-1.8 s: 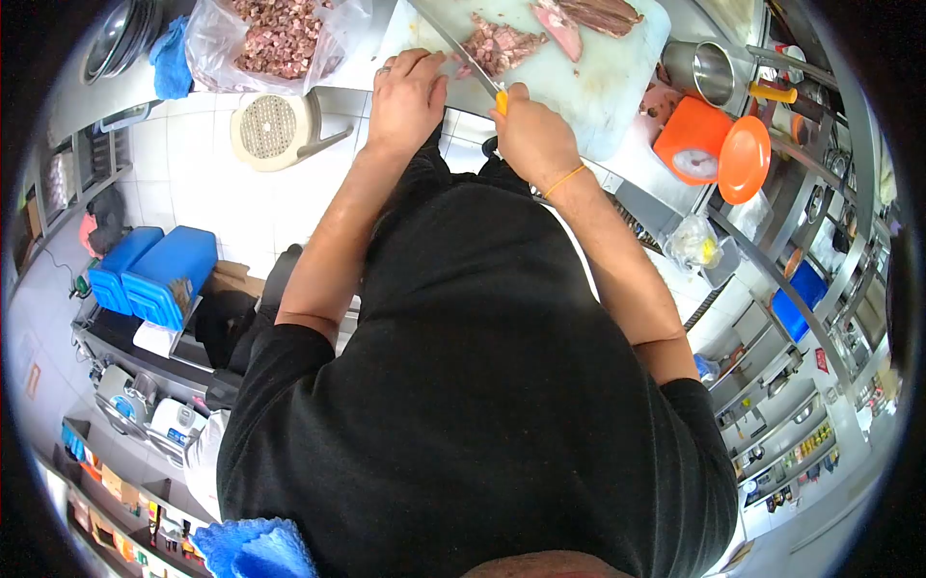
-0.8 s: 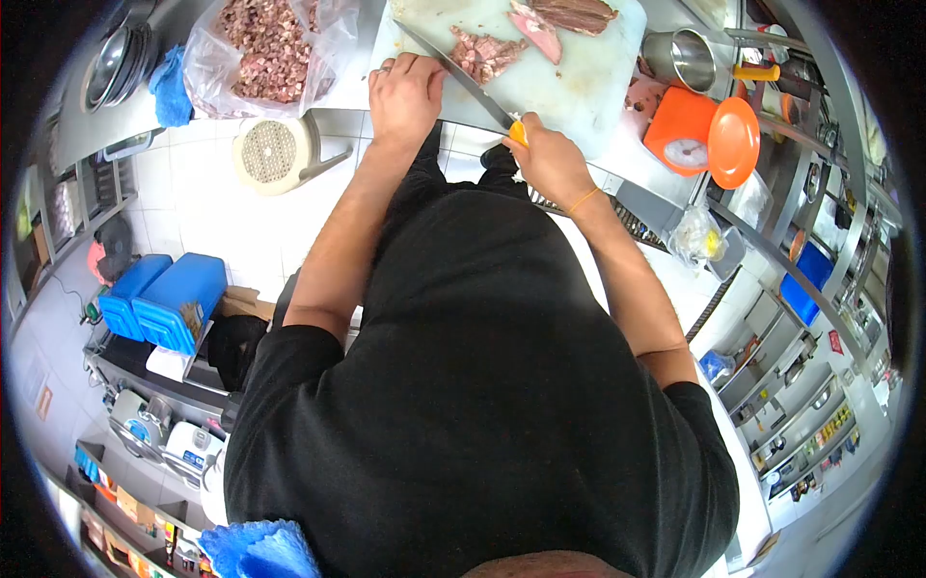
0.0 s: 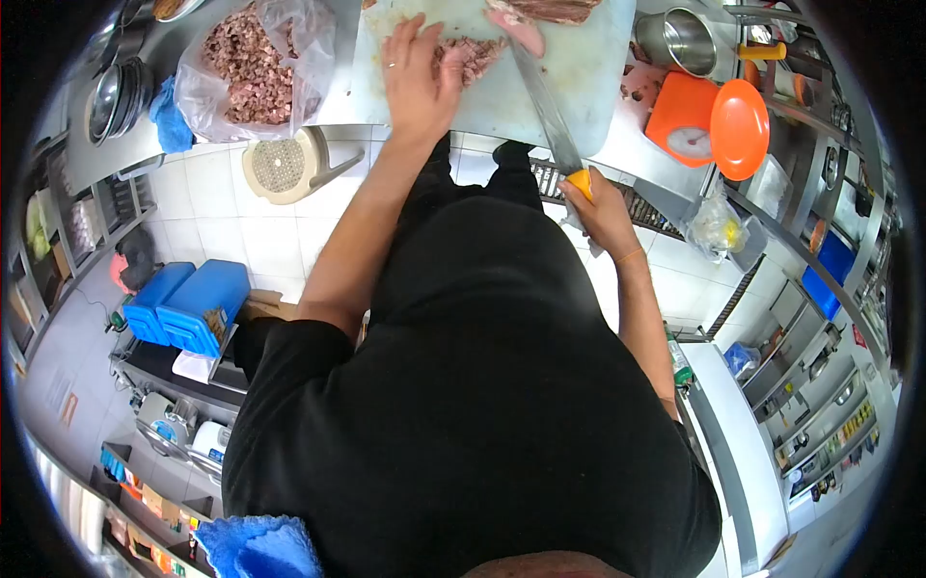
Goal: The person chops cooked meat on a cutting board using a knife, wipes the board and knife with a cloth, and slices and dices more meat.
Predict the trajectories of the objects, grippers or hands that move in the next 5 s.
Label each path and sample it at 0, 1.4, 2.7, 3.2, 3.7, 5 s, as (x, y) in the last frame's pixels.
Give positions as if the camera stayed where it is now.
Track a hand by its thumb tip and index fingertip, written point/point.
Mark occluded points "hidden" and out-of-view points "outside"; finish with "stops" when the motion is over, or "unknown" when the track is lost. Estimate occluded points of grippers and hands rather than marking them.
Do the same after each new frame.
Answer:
yellow-handled knife: (554, 127) (508, 122) (465, 83) (594, 126) (575, 115) (553, 121)
small pink piece of meat: (518, 29) (518, 29) (518, 29) (522, 30) (507, 40) (487, 64)
left hand: (460, 56)/(437, 28) (495, 65)/(471, 32) (257, 40)/(233, 36) (503, 32)/outside (493, 42)/(503, 10) (475, 75)/(481, 34)
right hand: (561, 181)/(577, 187) (516, 171)/(527, 169) (491, 151)/(516, 146) (600, 193)/(614, 198) (596, 178)/(614, 173) (580, 182)/(599, 174)

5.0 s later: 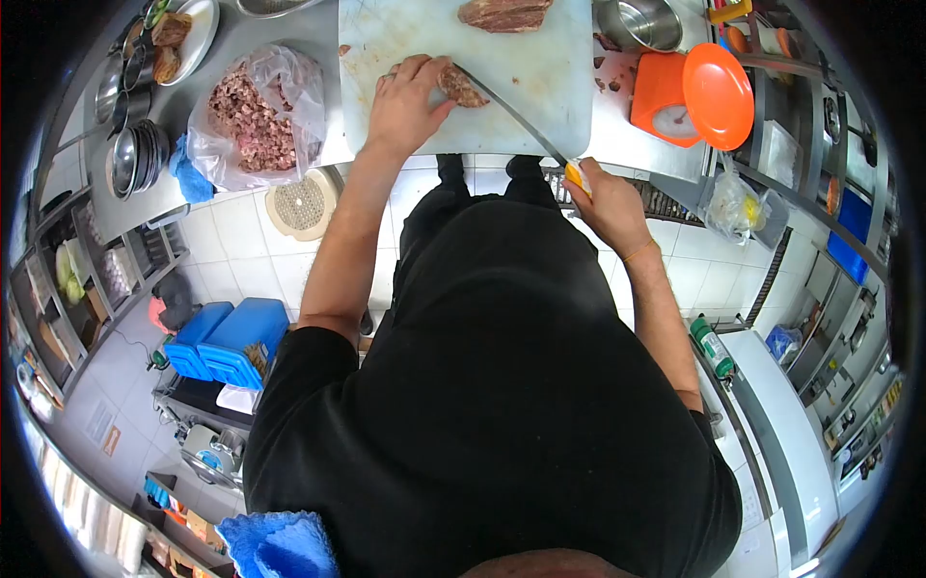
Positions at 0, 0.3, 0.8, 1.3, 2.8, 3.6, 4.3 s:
yellow-handled knife: (530, 129) (522, 121) (520, 126) (514, 118) (485, 102) (503, 121) (475, 94)
left hand: (449, 100)/(445, 61) (446, 106)/(427, 73) (460, 107)/(444, 82) (454, 92)/(440, 76) (451, 90)/(441, 74) (449, 92)/(440, 80) (444, 95)/(436, 84)
right hand: (566, 183)/(584, 172) (564, 171)/(583, 161) (557, 177)/(576, 167) (558, 170)/(575, 160) (523, 146)/(539, 140) (543, 172)/(562, 160) (511, 140)/(531, 131)

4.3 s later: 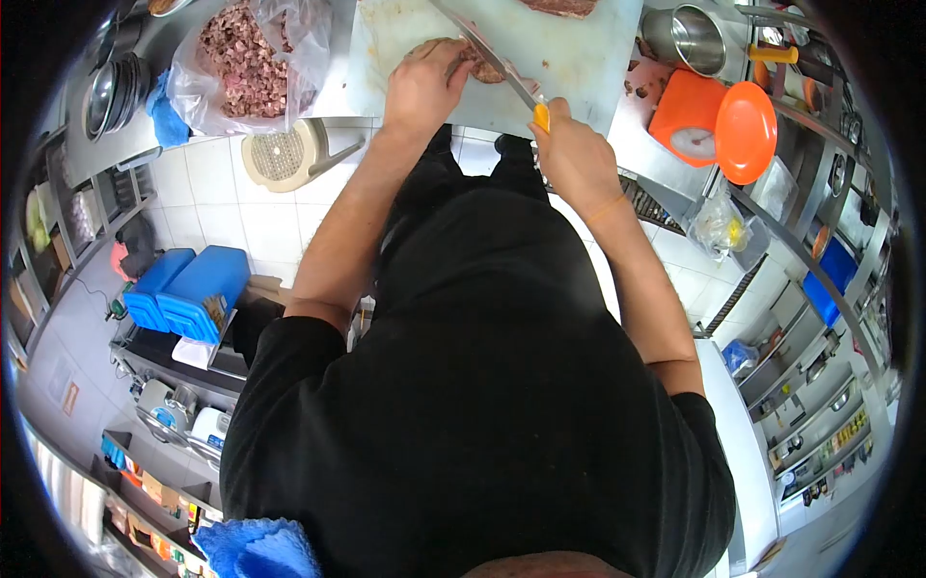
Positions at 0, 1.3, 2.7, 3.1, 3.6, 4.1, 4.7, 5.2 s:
yellow-handled knife: (503, 69) (493, 76) (573, 95) (586, 97) (584, 98) (566, 105) (549, 109) (545, 106)
small pink piece of meat: (486, 66) (486, 65) (480, 37) (478, 29) (494, 61) stops
left hand: (469, 63)/(462, 49) (464, 65)/(462, 54) (514, 80)/(521, 71) (533, 81)/(533, 65) (469, 53)/(513, 30) (486, 76)/(505, 49) (504, 74)/(490, 44) (499, 70)/(495, 48)
right hand: (533, 126)/(555, 120) (526, 137)/(548, 130) (584, 151)/(605, 150) (595, 156)/(615, 159) (594, 155)/(613, 157) (585, 168)/(607, 168) (571, 170)/(591, 165) (569, 169)/(590, 163)

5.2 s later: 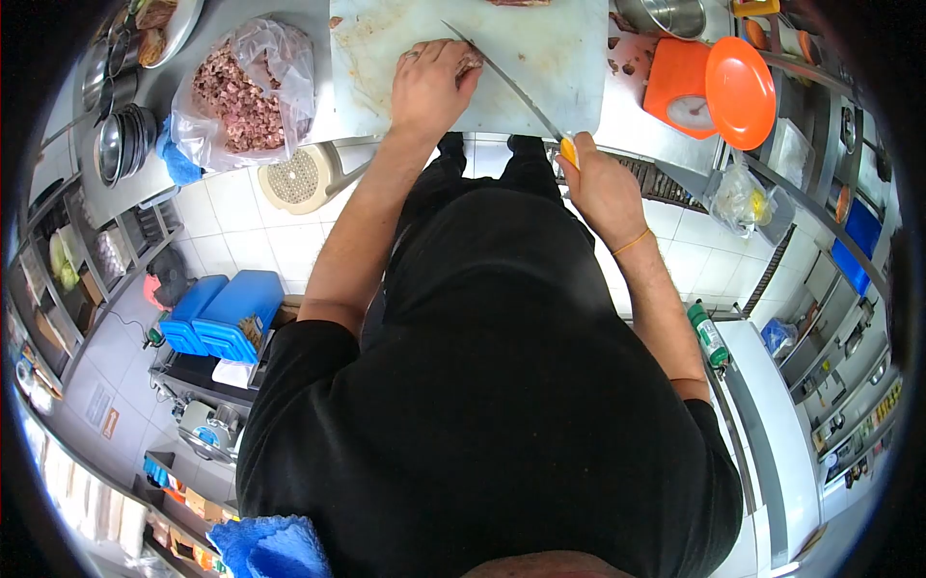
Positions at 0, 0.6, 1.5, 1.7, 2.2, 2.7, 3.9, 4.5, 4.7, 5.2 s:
yellow-handled knife: (525, 100) (479, 47) (456, 42) (468, 65) (437, 40) (462, 69) (435, 50) (446, 72) (424, 53) (449, 86)
small pink piece of meat: (469, 62) (464, 63) (459, 67) (457, 61) (456, 59) (454, 58) (452, 59) (450, 57) (453, 53) (447, 57)
left hand: (474, 72)/(465, 51) (476, 73)/(462, 48) (464, 78)/(451, 53) (461, 76)/(447, 57) (458, 78)/(449, 58) (449, 78)/(443, 62) (438, 78)/(435, 70) (434, 79)/(430, 71) (433, 82)/(429, 71) (425, 89)/(421, 77)
right hand: (559, 158)/(581, 150) (511, 92)/(531, 81) (494, 81)/(512, 72) (515, 115)/(533, 104) (479, 78)/(495, 69) (505, 118)/(524, 111) (473, 91)/(491, 78) (490, 123)/(509, 111) (461, 94)/(480, 81) (498, 137)/(519, 127)

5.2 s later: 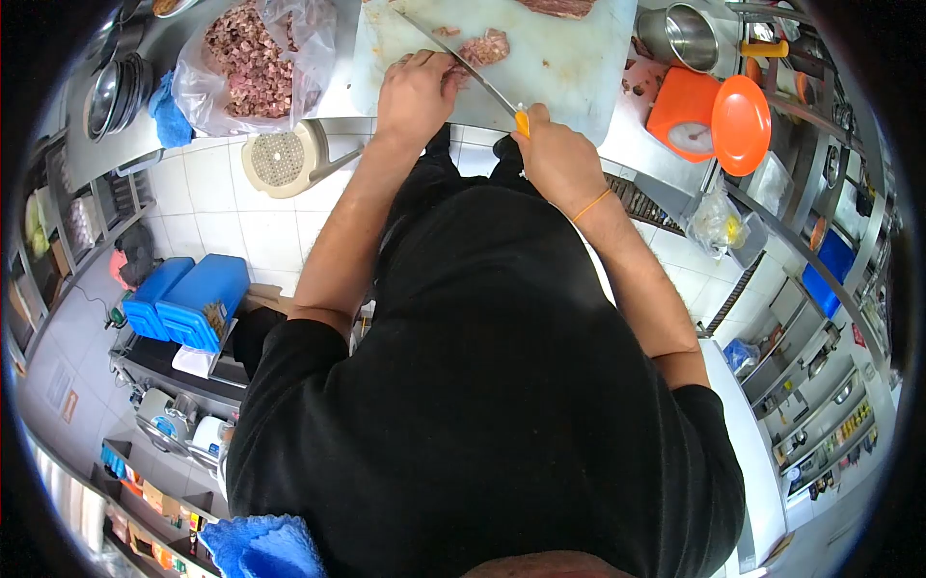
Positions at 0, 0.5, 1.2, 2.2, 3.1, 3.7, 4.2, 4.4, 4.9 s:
yellow-handled knife: (479, 78) (447, 45) (529, 74) (560, 107) (546, 107) (531, 99) (536, 104) (533, 110) (525, 91)
small pink piece of meat: (480, 51) (482, 47) (477, 52) (519, 32) stops
left hand: (451, 78)/(450, 65) (448, 79)/(449, 70) (449, 60)/(436, 57) (465, 42)/(455, 35) (465, 44)/(467, 37) (460, 42)/(466, 36) (459, 43)/(458, 34) (458, 42)/(459, 34) (453, 49)/(453, 38)
right hand: (519, 135)/(539, 128) (475, 88)/(494, 74) (555, 141)/(580, 137) (581, 171)/(602, 166) (575, 175)/(596, 169) (562, 164)/(582, 158) (569, 170)/(591, 164) (565, 174)/(587, 168) (555, 150)/(577, 143)

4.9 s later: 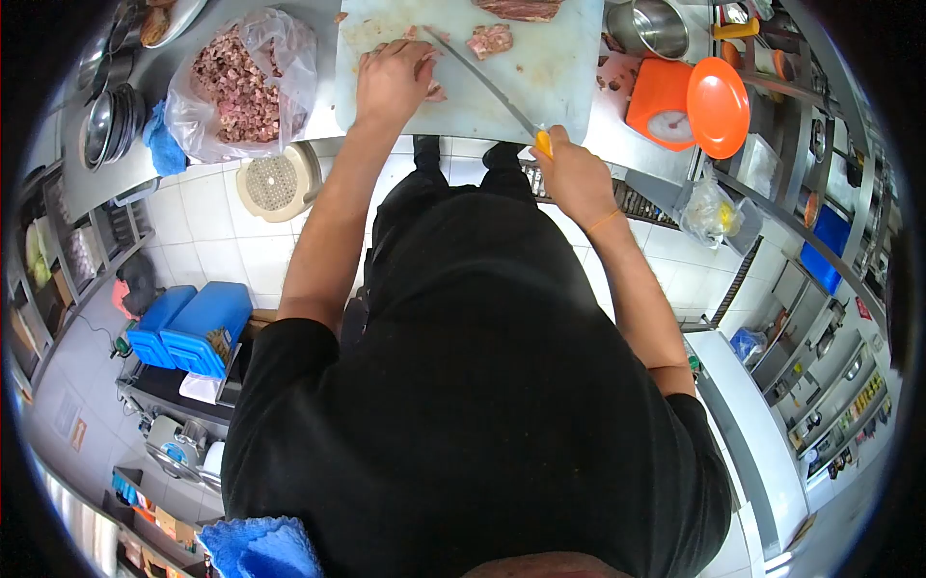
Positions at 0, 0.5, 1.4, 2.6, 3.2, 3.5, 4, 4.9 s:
yellow-handled knife: (501, 97) (491, 107) (485, 104) (495, 120) (495, 133) (481, 127) (484, 114) (461, 109)
left hand: (428, 63)/(427, 52) (426, 60)/(425, 51) (421, 60)/(419, 54) (435, 99)/(416, 82) (430, 96)/(420, 88) (429, 95)/(421, 88) (426, 99)/(417, 89) (420, 98)/(414, 91)
right hand: (535, 151)/(556, 142) (525, 162)/(548, 155) (517, 154)/(538, 145) (537, 172)/(558, 161) (537, 183)/(556, 172) (522, 177)/(542, 167) (526, 164)/(547, 152) (509, 156)/(529, 145)

